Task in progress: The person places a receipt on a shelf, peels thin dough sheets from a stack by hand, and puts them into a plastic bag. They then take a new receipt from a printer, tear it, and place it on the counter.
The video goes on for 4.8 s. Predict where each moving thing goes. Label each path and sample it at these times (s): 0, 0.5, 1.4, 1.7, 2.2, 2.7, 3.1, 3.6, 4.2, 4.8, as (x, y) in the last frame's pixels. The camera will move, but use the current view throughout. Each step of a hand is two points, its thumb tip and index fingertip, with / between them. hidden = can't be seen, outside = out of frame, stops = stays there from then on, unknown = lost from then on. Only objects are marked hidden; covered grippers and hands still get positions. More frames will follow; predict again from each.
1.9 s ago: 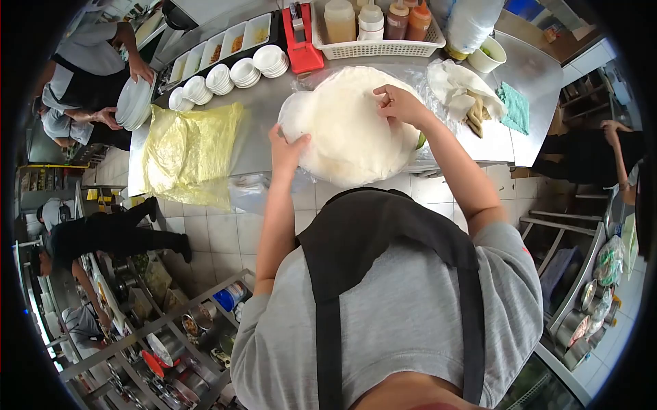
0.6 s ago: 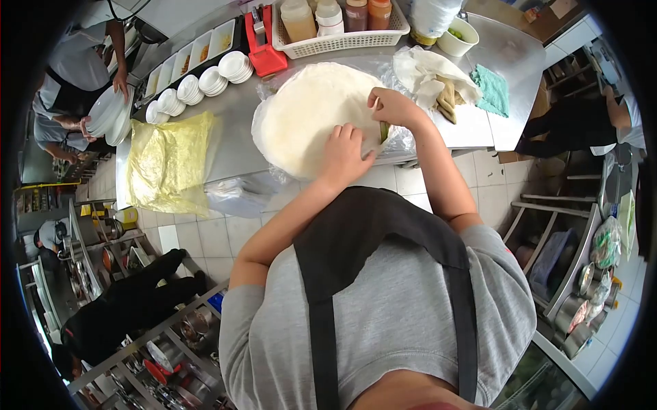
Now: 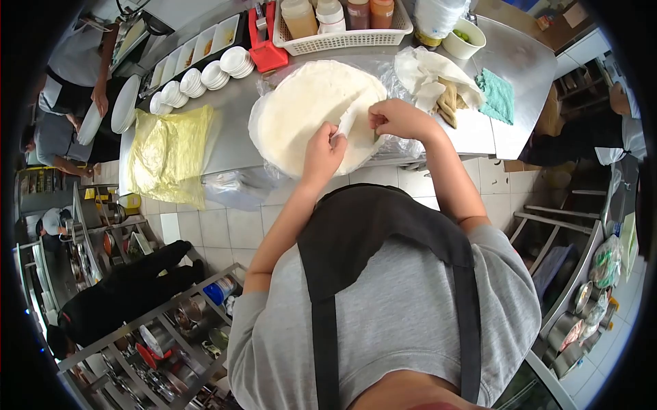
thin round dough sheet: (314, 115) (313, 114) (275, 110) (236, 120) (160, 164) (151, 178) (158, 159) (137, 162) (136, 167) (131, 167)
yellow plastic bag: (171, 152) (171, 152) (171, 152) (162, 153) (138, 165) (138, 165) (129, 169) (120, 176) (120, 179) (143, 166)
left hand: (343, 137)/(338, 136) (340, 140)/(337, 139) (255, 129)/(246, 121) (186, 172)/(180, 172) (126, 153)/(129, 155) (123, 152)/(127, 152) (134, 156)/(134, 157) (134, 169)/(135, 169) (139, 166)/(139, 166) (137, 189)/(136, 196)
right hand: (380, 133)/(376, 127) (361, 116)/(359, 111) (287, 89)/(268, 98) (221, 102)/(217, 105) (140, 178)/(138, 158) (132, 192)/(125, 175) (148, 151)/(149, 148) (145, 150)/(150, 145) (145, 148)/(151, 142) (142, 134)/(149, 129)

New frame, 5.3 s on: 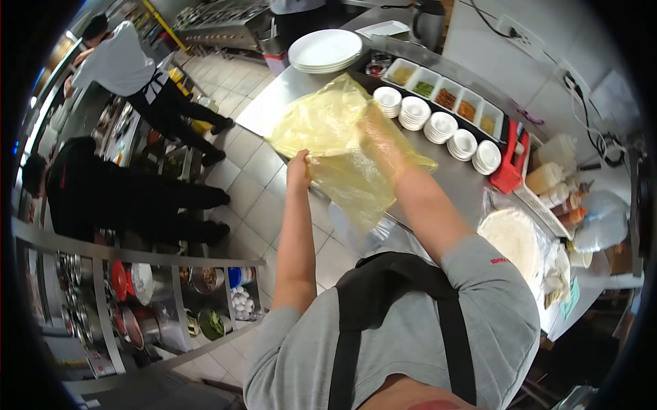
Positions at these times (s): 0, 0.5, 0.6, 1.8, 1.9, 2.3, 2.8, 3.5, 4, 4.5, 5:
thin round dough sheet: (320, 125) (351, 148) stops
yellow plastic bag: (344, 143) (388, 169) (389, 166) (383, 167) stops
left hand: (306, 149)/(310, 153) (348, 204)/(351, 202) (365, 224)/(366, 222) (514, 305)/(509, 291) (514, 299)/(516, 281) (510, 288)/(514, 269) (509, 284)/(511, 268) (581, 309)/(581, 307) unknown
right hand: (370, 108)/(366, 103) (446, 169)/(458, 153) (498, 202)/(509, 185) unknown

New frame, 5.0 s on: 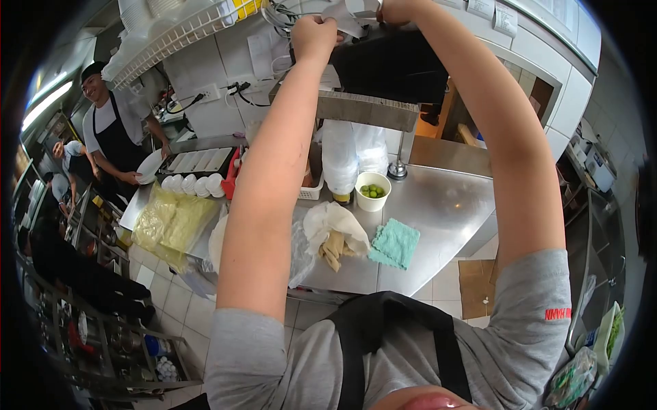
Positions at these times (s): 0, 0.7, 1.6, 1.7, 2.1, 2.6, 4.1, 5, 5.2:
printed receipt strip: (347, 17) (357, 19) (359, 17) (359, 17) (383, 106) (406, 108) (427, 212) (414, 205) (409, 208)
torn receipt piece: hidden hidden hidden hidden hidden hidden hidden (440, 153) (418, 147)

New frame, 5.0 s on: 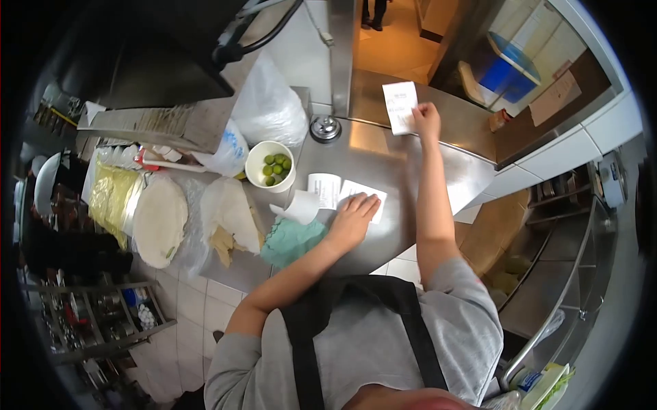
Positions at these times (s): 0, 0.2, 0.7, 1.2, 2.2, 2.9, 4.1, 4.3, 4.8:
printed receipt strip: (331, 193) (324, 197) (328, 191) (371, 190) (371, 204) (352, 196) (180, 333) (181, 324) (150, 252)
torn receipt piece: (401, 108) (374, 90) (367, 93) (367, 93) (367, 93) (367, 93) (367, 93) (367, 93) hidden
torn receipt piece: hidden hidden hidden hidden hidden hidden (374, 87) (367, 86) (291, 125)
left hand: (365, 219)/(377, 200) (360, 228)/(370, 213) (365, 225)/(373, 207) (365, 206)/(367, 190) (369, 214)/(373, 201) (342, 188)/(321, 163) (179, 314)/(187, 318) (179, 303)/(185, 310) (153, 238)/(160, 245)
right hand: (414, 111)/(417, 112) (386, 90)/(387, 88) (368, 190)/(367, 177) (412, 217)/(417, 207) unknown

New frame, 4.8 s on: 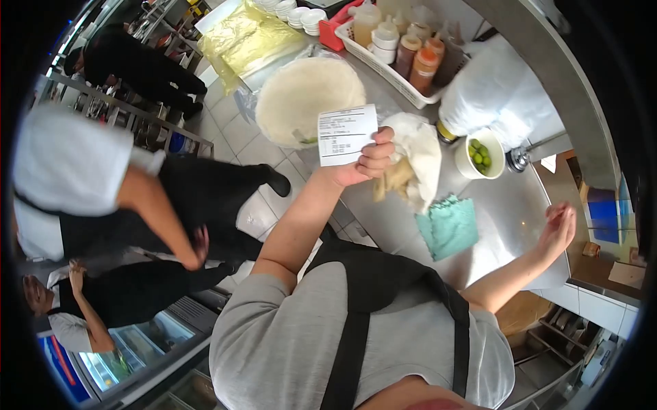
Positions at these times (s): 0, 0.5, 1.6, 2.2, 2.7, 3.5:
printed receipt strip: (347, 135) (314, 143) (177, 65) outside outside outside
left hand: (370, 125)/(372, 141) (329, 138)/(322, 155) (171, 65)/(173, 64) (163, 42)/(164, 41) (179, 26)/(182, 26) (217, 24)/(218, 25)
right hand: (567, 209)/(559, 208) (347, 157)/(350, 156) (178, 65)/(183, 62) outside outside outside

